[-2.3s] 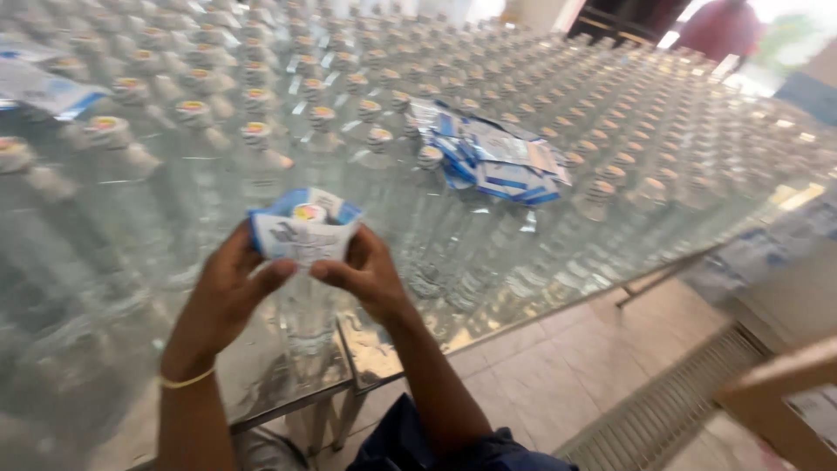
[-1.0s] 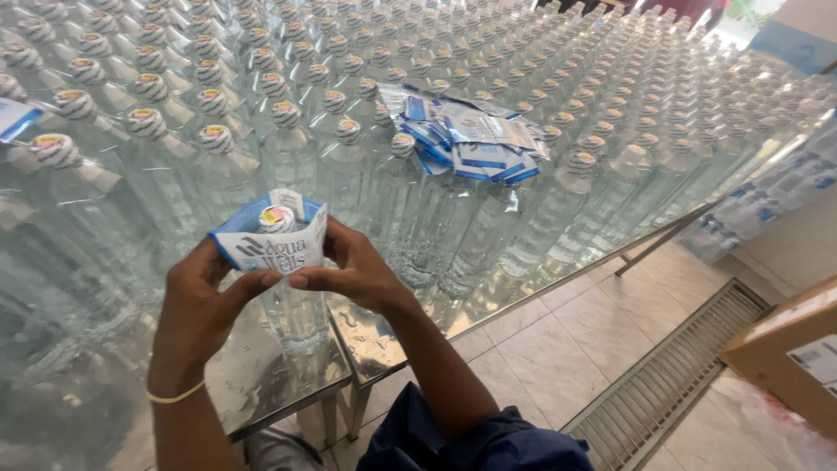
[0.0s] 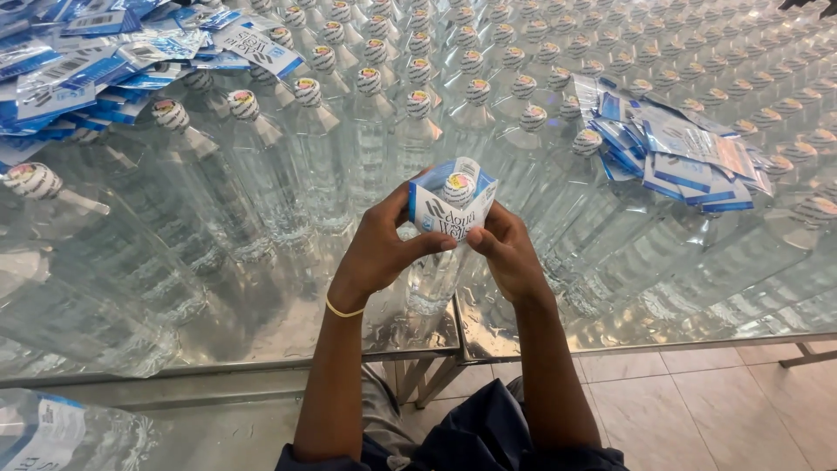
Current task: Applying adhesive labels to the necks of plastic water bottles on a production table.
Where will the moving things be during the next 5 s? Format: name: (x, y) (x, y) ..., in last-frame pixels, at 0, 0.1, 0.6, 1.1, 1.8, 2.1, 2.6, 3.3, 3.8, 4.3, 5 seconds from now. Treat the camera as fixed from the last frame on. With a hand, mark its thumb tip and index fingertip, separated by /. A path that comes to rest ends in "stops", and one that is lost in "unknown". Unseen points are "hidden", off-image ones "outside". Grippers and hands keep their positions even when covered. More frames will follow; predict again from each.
blue and white label sleeve: (450, 205) (450, 206) (447, 210) (441, 218) (445, 215) (447, 218) (447, 218) (440, 220) (450, 225) stops
left hand: (461, 247)/(434, 173) (461, 248)/(434, 172) (465, 252)/(432, 166) (465, 258)/(432, 169) (442, 249)/(425, 182) (459, 255)/(426, 169) (450, 253)/(427, 168) (464, 263)/(417, 161) (469, 270)/(428, 162) (448, 267)/(426, 172) (457, 273)/(434, 190)
right hand: (467, 234)/(451, 199) (464, 235)/(450, 201) (459, 249)/(458, 195) (470, 225)/(484, 151) (473, 238)/(474, 193) (469, 250)/(496, 194) (449, 272)/(495, 216) (444, 266)/(489, 236) (489, 245)/(487, 238) (486, 244)/(486, 242) (460, 251)/(474, 196)

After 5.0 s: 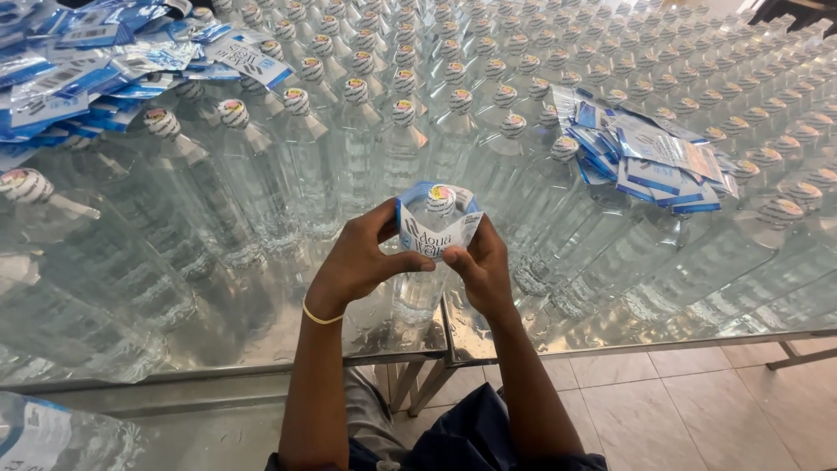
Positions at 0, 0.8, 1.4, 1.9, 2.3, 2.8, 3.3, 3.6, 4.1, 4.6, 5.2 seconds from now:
left hand: (441, 271)/(419, 193) (437, 263)/(420, 189) (437, 269)/(418, 190) (434, 273)/(404, 196) (438, 276)/(404, 176) (435, 277)/(413, 191) (434, 274)/(409, 222) (434, 272)/(406, 188) (444, 271)/(413, 185) (444, 266)/(413, 196) (408, 245)/(394, 198)
right hand: (444, 252)/(459, 199) (446, 261)/(447, 209) (439, 265)/(443, 209) (435, 265)/(454, 215) (440, 260)/(451, 232) (447, 250)/(453, 187) (434, 256)/(447, 184) (435, 253)/(442, 190) (442, 270)/(457, 199) (434, 270)/(474, 191) (443, 267)/(478, 201)

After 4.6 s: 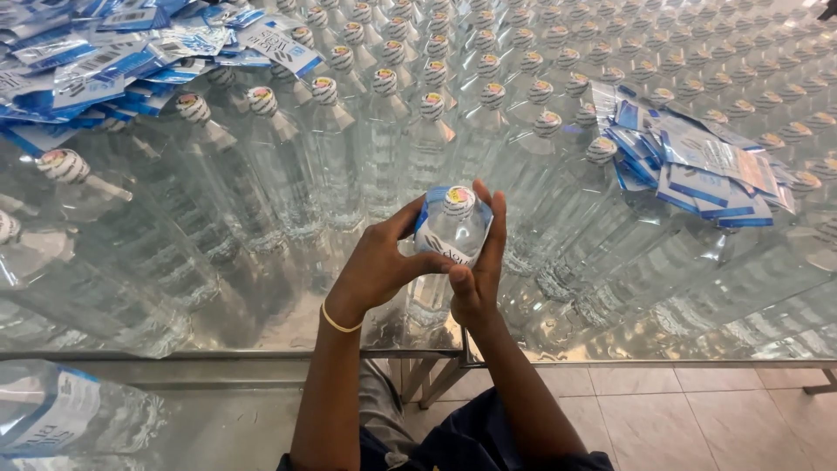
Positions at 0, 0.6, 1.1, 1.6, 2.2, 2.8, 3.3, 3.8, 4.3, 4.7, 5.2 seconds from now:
blue and white label sleeve: (451, 232) (454, 235) (462, 240) (466, 242) (458, 242) (456, 239) (456, 242) (452, 248) stops
left hand: (465, 270)/(437, 194) (429, 246)/(417, 195) (427, 240)/(424, 207) (452, 236)/(450, 240) (445, 268)/(426, 188) (468, 265)/(430, 186) (458, 272)/(439, 189) (445, 280)/(440, 200) (443, 277)/(441, 208) (442, 272)/(440, 219) (444, 274)/(440, 215)
right hand: (454, 273)/(502, 193) (463, 270)/(504, 203) (505, 257)/(485, 194) (430, 293)/(510, 211) (461, 268)/(465, 221) (444, 271)/(476, 217) (449, 282)/(490, 214) (450, 281)/(477, 205) (447, 279)/(463, 220) (446, 276)/(455, 233) (445, 281)/(459, 232)

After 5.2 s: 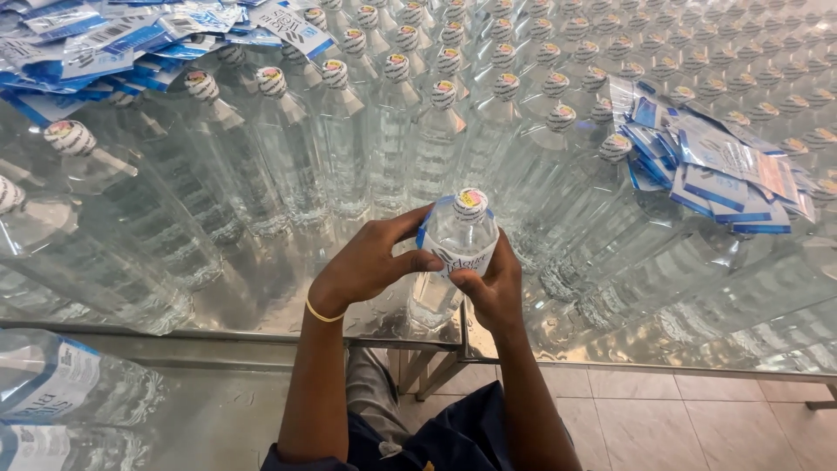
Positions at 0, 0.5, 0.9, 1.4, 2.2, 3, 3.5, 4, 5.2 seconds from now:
left hand: (450, 265)/(449, 205) (468, 280)/(441, 210) (462, 282)/(442, 211) (459, 290)/(447, 208) (469, 289)/(448, 192) (469, 284)/(447, 205) (473, 289)/(438, 195) (471, 287)/(445, 201) (459, 283)/(441, 192)
right hand: (451, 272)/(466, 224) (439, 279)/(470, 222) (484, 268)/(473, 201) (450, 277)/(466, 215) (466, 272)/(495, 213) (466, 267)/(494, 208) (463, 273)/(495, 216) (457, 278)/(497, 221) (467, 276)/(492, 221)

